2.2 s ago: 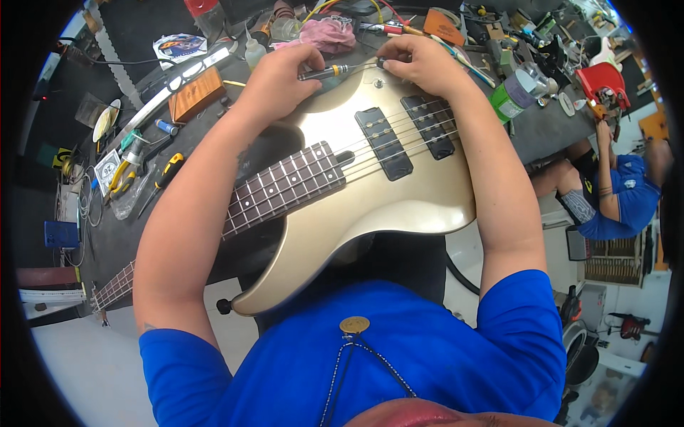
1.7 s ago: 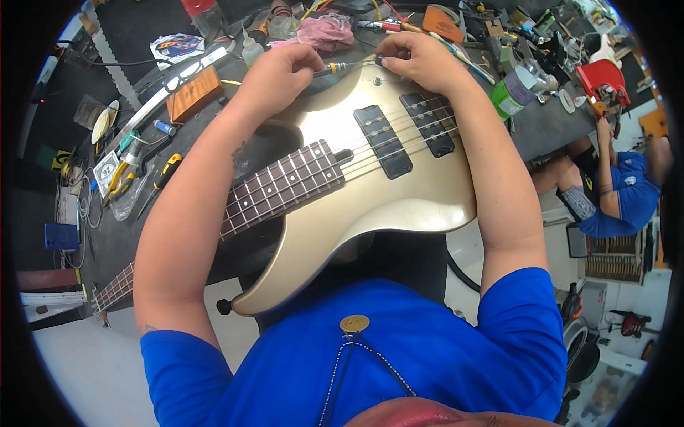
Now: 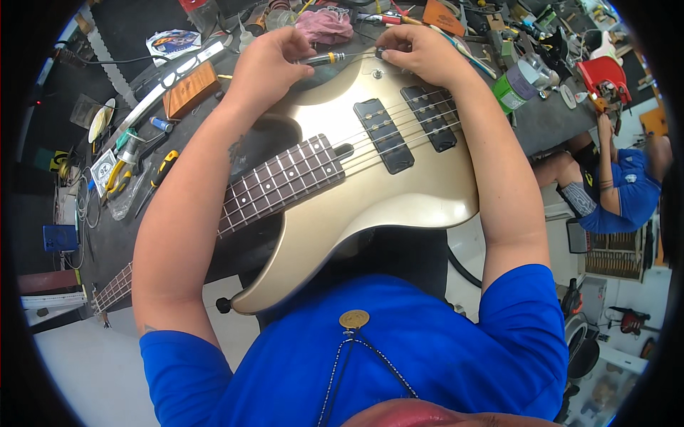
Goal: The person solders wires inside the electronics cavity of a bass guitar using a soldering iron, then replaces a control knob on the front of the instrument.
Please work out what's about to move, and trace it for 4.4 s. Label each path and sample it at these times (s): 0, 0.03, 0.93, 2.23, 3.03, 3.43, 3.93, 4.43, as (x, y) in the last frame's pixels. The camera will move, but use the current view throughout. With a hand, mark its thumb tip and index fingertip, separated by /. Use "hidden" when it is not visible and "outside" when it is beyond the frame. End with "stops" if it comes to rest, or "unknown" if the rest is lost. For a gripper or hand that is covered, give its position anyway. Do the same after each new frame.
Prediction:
black and silver precision screwdriver: (321, 60) (320, 60) (322, 61) (315, 65) (208, 122) (198, 131) stops
left hand: (308, 68)/(305, 52) (308, 69)/(304, 52) (316, 72)/(315, 56) (308, 76)/(307, 57) (204, 121)/(195, 110) outside unknown
right hand: (384, 54)/(381, 47) (385, 54)/(382, 46) (386, 54)/(383, 46) (407, 45)/(407, 42) (401, 48)/(400, 45) (401, 49)/(400, 46) stops

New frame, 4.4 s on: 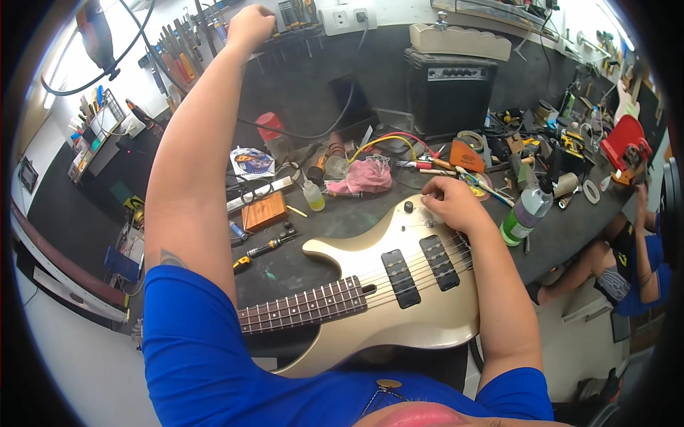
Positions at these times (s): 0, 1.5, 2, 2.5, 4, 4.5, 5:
yellow and black flathead screwdriver: hidden hidden (369, 151) (397, 210) (405, 215) (415, 218) (419, 213)
left hand: (268, 20)/(268, 17) outside (363, 169)/(364, 152) (399, 220)/(401, 207) (405, 221)/(404, 216) (407, 226)/(401, 224) (409, 228)/(408, 217)

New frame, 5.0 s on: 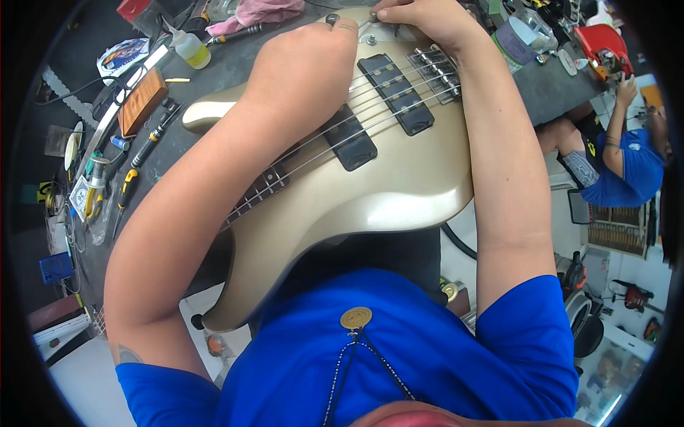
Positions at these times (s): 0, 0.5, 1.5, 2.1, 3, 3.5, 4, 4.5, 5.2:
yellow and black flathead screwdriver: (356, 30) (351, 34) (355, 29) (347, 35) (346, 36) (343, 36) (332, 33) (335, 34) (342, 34)

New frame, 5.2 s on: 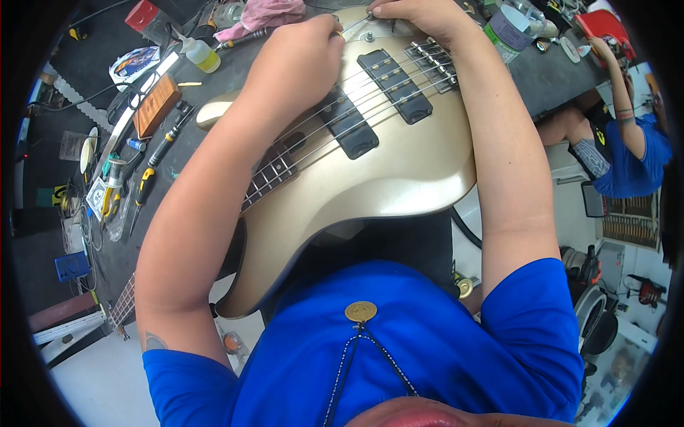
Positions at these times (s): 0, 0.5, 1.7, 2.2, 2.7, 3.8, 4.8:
yellow and black flathead screwdriver: (341, 33) (367, 22) (350, 31) (348, 32) (350, 33) (358, 28) (362, 25)
left hand: (340, 42)/(337, 30) (354, 41)/(343, 43) (347, 35)/(337, 38) (346, 36)/(335, 39) (347, 35)/(335, 37) (353, 43)/(336, 49) (355, 46)/(338, 50)

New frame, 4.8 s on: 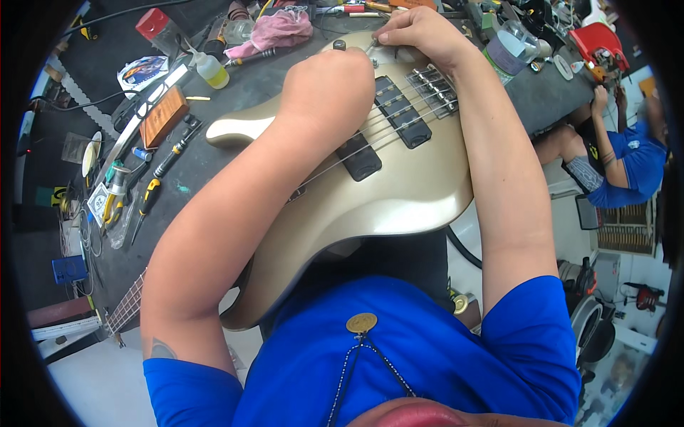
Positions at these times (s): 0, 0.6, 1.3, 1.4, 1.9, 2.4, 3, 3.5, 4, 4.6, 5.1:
yellow and black flathead screwdriver: (368, 51) (368, 52) (332, 3) outside outside outside outside outside outside outside (317, 37)
left hand: (360, 72)/(344, 74) (359, 71)/(344, 75) (331, 17)/outside (332, 1)/outside outside outside outside outside outside outside (307, 33)/(309, 27)
right hand: (382, 39)/(383, 42) (383, 42)/(376, 39) (378, 30)/(373, 31) (377, 30)/(372, 31) (389, 34)/(385, 33) (392, 33)/(385, 32) (392, 33)/(385, 32) (392, 34)/(386, 32) (390, 35)/(384, 32) (387, 36)/(382, 33) (378, 43)/(373, 39)

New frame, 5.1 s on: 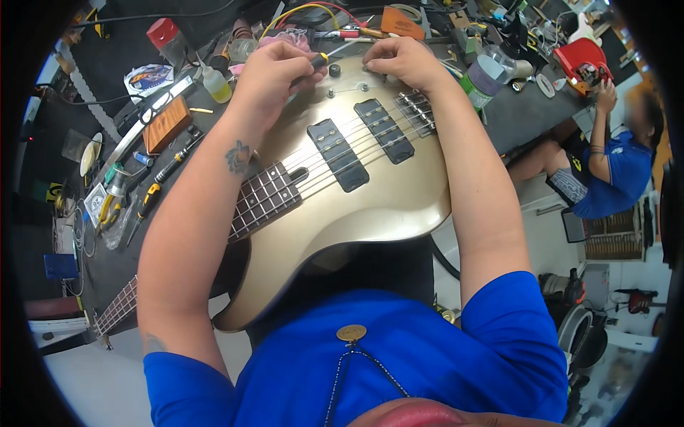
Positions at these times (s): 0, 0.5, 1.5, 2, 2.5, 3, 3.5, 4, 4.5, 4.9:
yellow and black flathead screwdriver: (318, 61) (320, 54) (348, 81) (350, 78) (351, 79) (361, 74) (361, 73) (359, 77) (361, 76) (364, 72)
left hand: (310, 56)/(312, 51) (321, 59)/(322, 53) (339, 84)/(330, 84) (340, 82)/(329, 85) (343, 84)/(330, 88) (347, 104)/(344, 99) (355, 99)/(344, 92) (356, 92)/(340, 92) (351, 98)/(342, 92) (358, 95)/(344, 89)

